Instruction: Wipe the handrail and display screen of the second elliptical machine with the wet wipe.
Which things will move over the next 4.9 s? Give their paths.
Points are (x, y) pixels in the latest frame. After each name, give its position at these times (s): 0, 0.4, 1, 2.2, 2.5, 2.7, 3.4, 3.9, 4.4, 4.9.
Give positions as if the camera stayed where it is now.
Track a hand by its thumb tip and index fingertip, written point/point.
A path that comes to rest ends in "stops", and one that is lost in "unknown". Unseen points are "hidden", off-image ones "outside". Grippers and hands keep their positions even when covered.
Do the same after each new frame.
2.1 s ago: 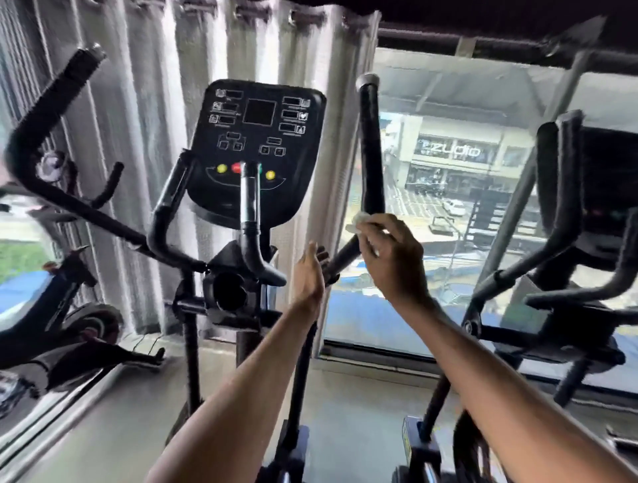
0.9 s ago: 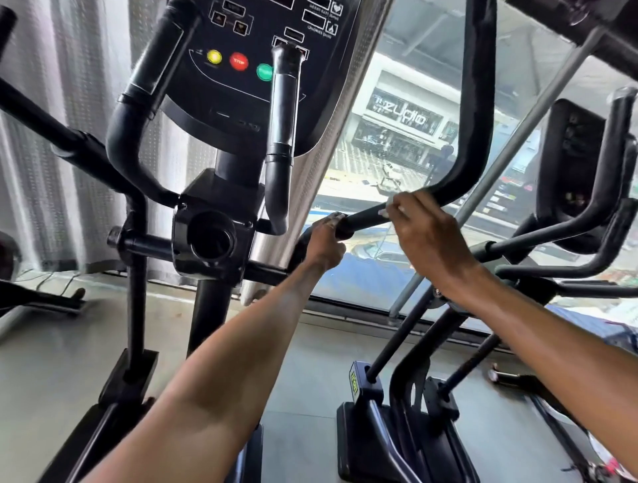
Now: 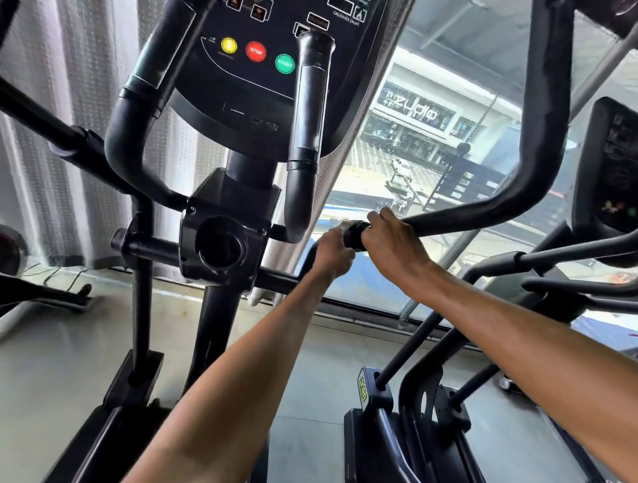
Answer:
white wet wipe: (383, 237) (373, 246) (360, 258) (388, 245) (417, 246) (450, 223) (499, 211) (418, 225) (447, 211) (438, 212)
left hand: (338, 258)/(352, 228) (332, 262)/(352, 234) (328, 256)/(341, 240) (377, 237)/(401, 227) (413, 237)/(448, 227) (490, 234)/(473, 217) (547, 201)/(512, 210) (520, 216)/(493, 222) (464, 232)/(470, 214) (459, 231)/(460, 213)
right hand: (385, 235)/(376, 233) (370, 228)/(362, 225) (374, 262)/(364, 254) (403, 233)/(399, 234) (433, 234)/(430, 229) (451, 228)/(454, 220) (492, 226)/(506, 209) (417, 234)/(418, 220) (448, 218)/(448, 203) (437, 228)/(441, 214)

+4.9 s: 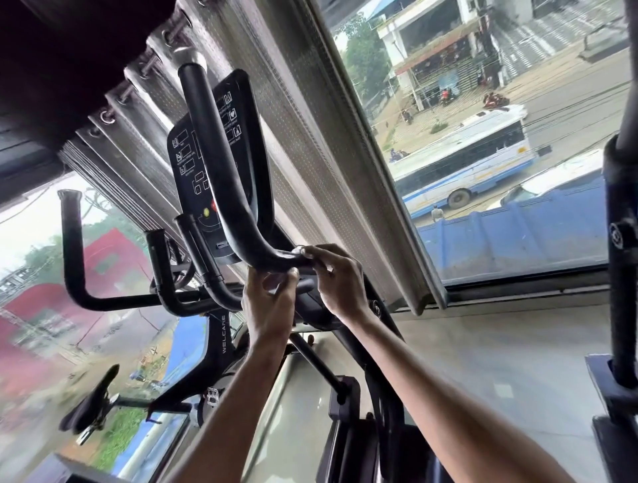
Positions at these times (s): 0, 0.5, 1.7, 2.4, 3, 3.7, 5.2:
white wet wipe: (301, 251) (330, 258) (221, 254) (208, 189) (193, 138) (144, 350) (168, 320)
left hand: (295, 270)/(284, 259) (299, 270)/(293, 261) (212, 266)/(244, 250) (204, 230)/(235, 217) (191, 202)/(216, 193) (129, 355)/(128, 354) (143, 321)/(144, 322)
right hand: (315, 260)/(306, 250) (334, 263)/(328, 253) (218, 244)/(226, 241) (216, 169)/(204, 180) (205, 127)/(190, 130) (145, 343)/(149, 339) (193, 297)/(166, 307)

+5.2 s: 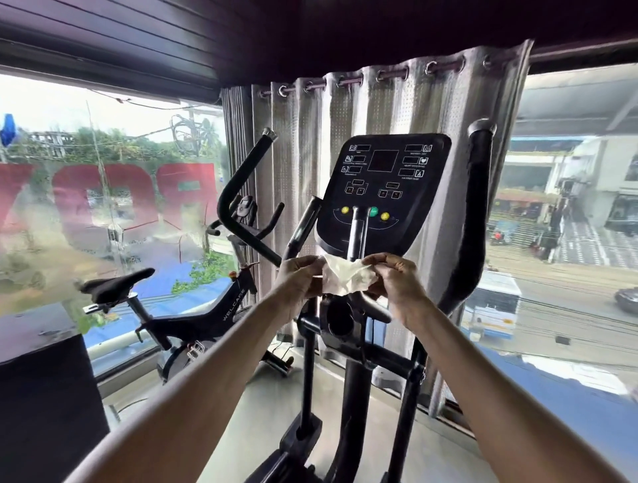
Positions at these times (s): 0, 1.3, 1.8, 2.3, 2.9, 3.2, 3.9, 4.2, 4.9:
white wet wipe: (347, 276) (353, 258) (360, 263) (364, 264) (359, 267) (363, 281) (362, 275) (361, 261) (358, 220)
left hand: (326, 263)/(326, 265) (333, 244)/(336, 247) (337, 252)/(344, 246) (346, 248)/(348, 257) (340, 268)/(342, 253) (362, 277)/(353, 273) (349, 259)/(353, 257) (349, 253)/(345, 252) (349, 242)/(355, 245)
right hand: (374, 272)/(360, 266) (377, 251)/(373, 251) (397, 259)/(381, 257) (388, 255)/(383, 255) (383, 261)/(385, 245) (369, 268)/(372, 251) (368, 265)/(374, 261) (371, 251)/(389, 252) (356, 227)/(360, 221)

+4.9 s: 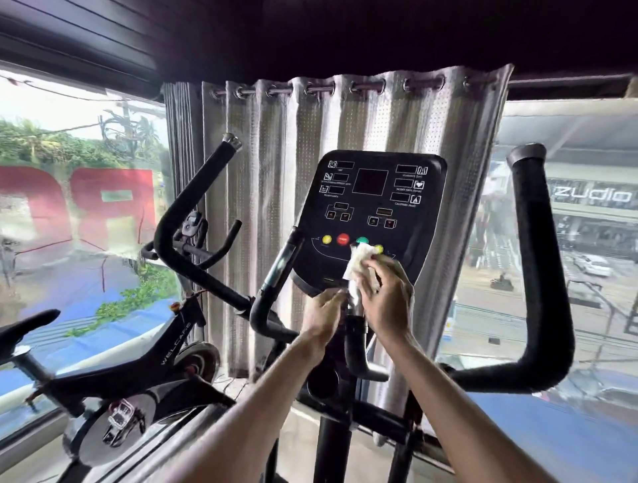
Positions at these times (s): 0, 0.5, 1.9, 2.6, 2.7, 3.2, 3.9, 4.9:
white wet wipe: (360, 264) (355, 256) (369, 268) (343, 265) (358, 269) (366, 271) (361, 289) (346, 299)
left hand: (347, 292)/(355, 296) (350, 296)/(363, 307) (348, 297)/(359, 307) (350, 315)/(362, 313) (350, 312)/(360, 314) (349, 309)/(358, 316) (347, 323)/(361, 323) (343, 346)/(357, 335)
right hand: (359, 274)/(363, 265) (357, 263)/(358, 254) (373, 266)/(370, 266) (349, 277)/(345, 276) (359, 275)/(359, 271) (361, 281)/(363, 274) (360, 294)/(363, 288) (349, 309)/(349, 306)

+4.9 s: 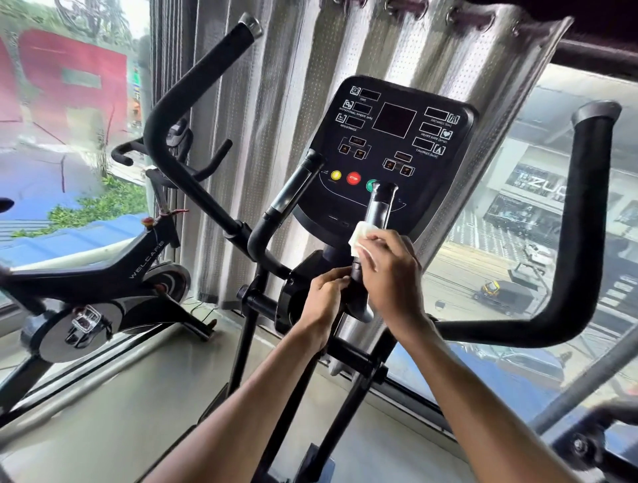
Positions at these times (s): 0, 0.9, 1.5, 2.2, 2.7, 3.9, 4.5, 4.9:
white wet wipe: (362, 237) (363, 264) (371, 268) (377, 282) (370, 295) (357, 295) (347, 289) (339, 302)
left hand: (346, 283)/(365, 275) (372, 226)/(373, 234) (371, 229)/(372, 236) (371, 232)/(373, 236) (372, 240)/(368, 245) (358, 257)/(361, 266) (327, 284)/(351, 298) (314, 291)/(346, 305)
right hand: (363, 247)/(363, 245) (361, 274)/(365, 275) (362, 281)/(367, 268) (375, 289)/(376, 283) (372, 307)/(373, 297) (350, 303)/(355, 295) (353, 303)/(349, 289) (353, 310)/(347, 302)

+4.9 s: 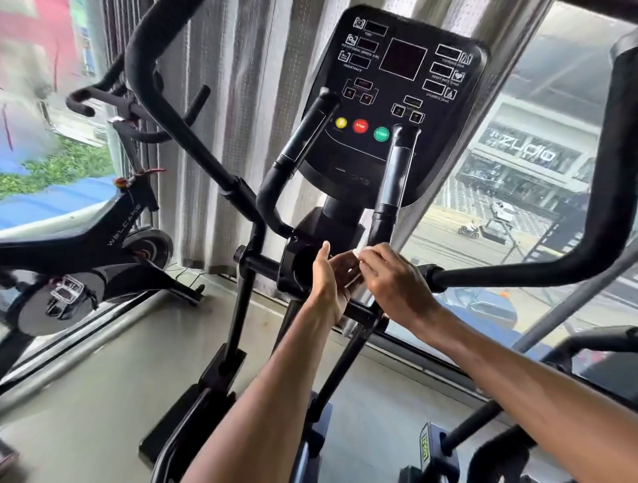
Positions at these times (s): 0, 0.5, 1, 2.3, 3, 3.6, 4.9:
white wet wipe: (359, 254) (382, 232) hidden (375, 257) (382, 270) (387, 257) (380, 267)
left hand: (329, 245)/(361, 258) (340, 230)/(363, 246) (378, 224)/(379, 240) (386, 239)/(371, 238) (396, 247)/(398, 235) (388, 246)/(384, 243) (380, 212)/(385, 223)
right hand: (374, 261)/(367, 254) (388, 242)/(388, 234) (386, 260)/(383, 251) (383, 266)/(374, 257) (380, 272)/(381, 266) (383, 271)/(388, 261) (377, 266)/(378, 265)

